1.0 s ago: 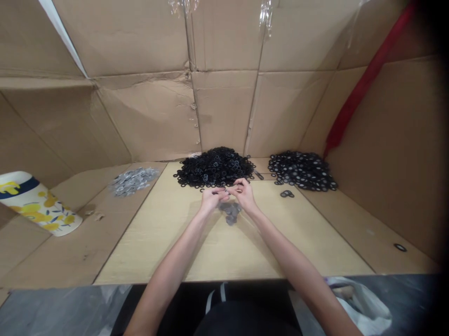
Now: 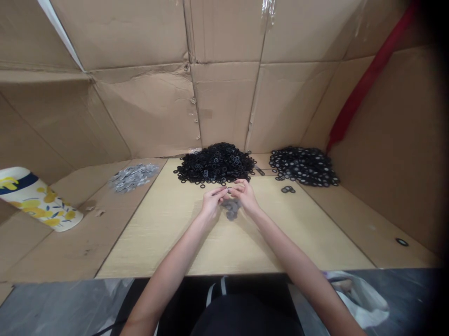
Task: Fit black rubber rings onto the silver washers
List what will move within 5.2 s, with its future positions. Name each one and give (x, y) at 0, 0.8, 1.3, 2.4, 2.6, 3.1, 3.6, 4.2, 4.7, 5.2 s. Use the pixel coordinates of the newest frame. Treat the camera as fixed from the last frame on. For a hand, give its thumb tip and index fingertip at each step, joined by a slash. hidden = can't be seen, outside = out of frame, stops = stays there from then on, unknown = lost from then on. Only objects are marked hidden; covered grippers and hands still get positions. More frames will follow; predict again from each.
bunch of black rubber rings: (215, 194) (212, 196) (214, 196) (208, 187) (215, 190) (214, 190) (215, 191) (217, 196) (217, 195) (213, 195)
left hand: (228, 190)/(227, 187) (227, 192)/(224, 188) (228, 191)/(225, 187) (225, 182)/(222, 178) (231, 189)/(228, 184) (232, 191)/(229, 187) (232, 192)/(230, 189) (231, 191)/(231, 188) (231, 190)/(228, 185) (228, 192)/(226, 188)
right hand: (228, 188)/(235, 183) (228, 192)/(237, 188) (229, 191)/(236, 187) (227, 194)/(234, 194) (229, 191)/(236, 191) (230, 190)/(238, 184) (229, 192)/(236, 186) stops

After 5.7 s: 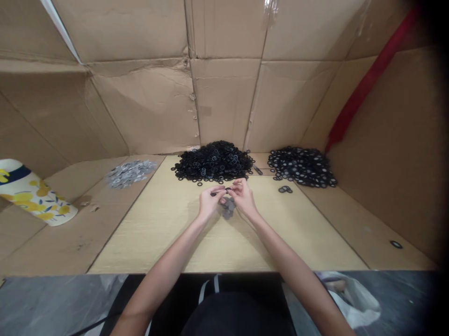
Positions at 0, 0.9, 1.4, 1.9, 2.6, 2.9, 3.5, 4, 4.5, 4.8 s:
black rubber ring with mesh washer: (228, 189) (230, 189) (230, 188) (260, 185) (270, 189) stops
left hand: (227, 190)/(226, 186) (228, 189)/(225, 187) (228, 191)/(227, 192) (219, 192)/(219, 187) (214, 191)/(212, 188) (215, 188)/(216, 185) (215, 189)/(212, 186) (219, 194)/(219, 190) (224, 196)/(226, 191) (224, 195)/(225, 190)
right hand: (228, 190)/(233, 183) (229, 189)/(233, 181) (228, 194)/(223, 186) (260, 184)/(256, 181) (220, 208)/(221, 203) (224, 203)/(222, 205) (222, 201)/(222, 193) (225, 195)/(224, 192) (226, 192)/(225, 188) (225, 192)/(228, 191)

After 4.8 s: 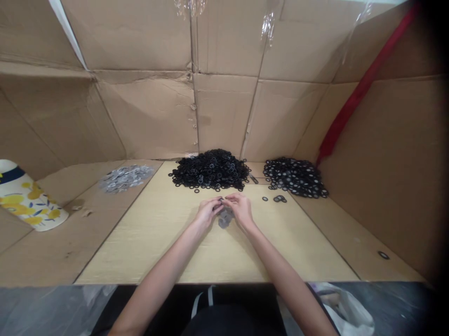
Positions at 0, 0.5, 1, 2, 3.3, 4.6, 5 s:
bunch of black rubber rings: (215, 207) (215, 207) (214, 203) (214, 203) (208, 199) (213, 201) (214, 201)
left hand: (222, 202)/(223, 198) (223, 201)/(226, 197) (230, 205)/(228, 200) (229, 205)/(228, 199) (225, 196)/(220, 190) (231, 207)/(227, 198) (231, 204)/(228, 197)

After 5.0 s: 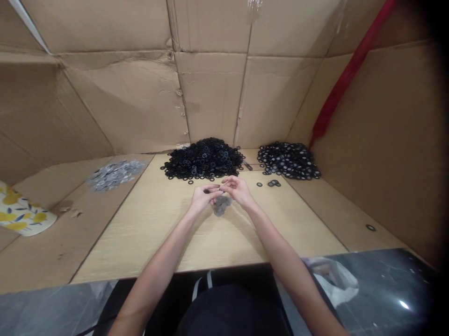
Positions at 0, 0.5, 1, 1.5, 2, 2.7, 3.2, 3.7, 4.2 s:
right hand: (219, 188)/(222, 184) (219, 186)/(226, 182) (218, 190)/(226, 183) (220, 186)/(229, 180) (217, 188)/(227, 183) (221, 184)/(232, 181) (219, 188)/(228, 183) (221, 183)/(231, 180) (221, 184)/(232, 182)

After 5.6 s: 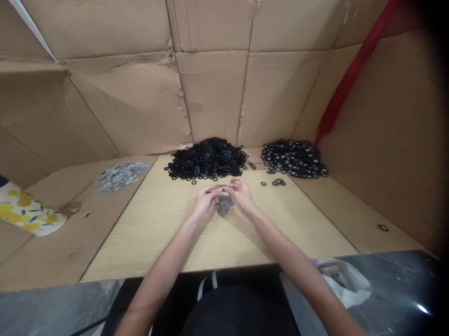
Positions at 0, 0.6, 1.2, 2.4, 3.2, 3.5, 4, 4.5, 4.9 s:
black rubber ring: (224, 188) (223, 187) (222, 189) (223, 188) (252, 178) hidden hidden hidden hidden
silver mesh washer: (224, 189) (223, 188) (222, 190) (223, 188) (252, 178) hidden hidden hidden hidden
left hand: (224, 189)/(222, 186) (225, 188)/(219, 184) (221, 187)/(212, 184) (222, 186)/(219, 185) (213, 189)/(213, 185) (212, 191)/(209, 183) (212, 187)/(212, 186) (210, 187)/(210, 186) (201, 183)/(201, 183)
right hand: (224, 186)/(232, 181) (223, 186)/(234, 182) (221, 190)/(231, 186) (224, 190)/(224, 187) (252, 178)/(249, 175) (259, 182)/(257, 176) (240, 199)/(237, 198) (227, 200)/(225, 195) (226, 198)/(224, 198)

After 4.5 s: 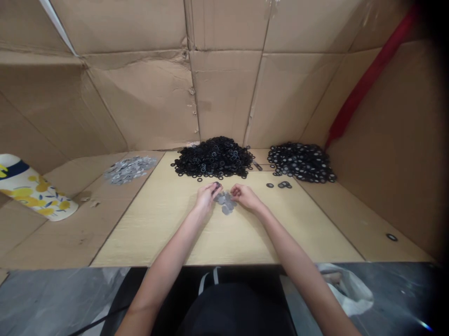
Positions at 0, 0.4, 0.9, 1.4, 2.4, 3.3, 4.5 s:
silver mesh washer: hidden hidden hidden hidden (235, 199) (228, 188) (230, 188)
left hand: (217, 185)/(217, 184) (208, 180)/(208, 181) (219, 184)/(220, 184) (209, 177)/(210, 177) (211, 179)/(211, 179) (226, 185)/(226, 188) (231, 190)/(230, 187)
right hand: (232, 199)/(231, 194) (231, 197)/(230, 196) (234, 199)/(231, 196) (228, 205)/(226, 203) (235, 196)/(239, 193) (228, 188)/(231, 186) (230, 189)/(233, 186)

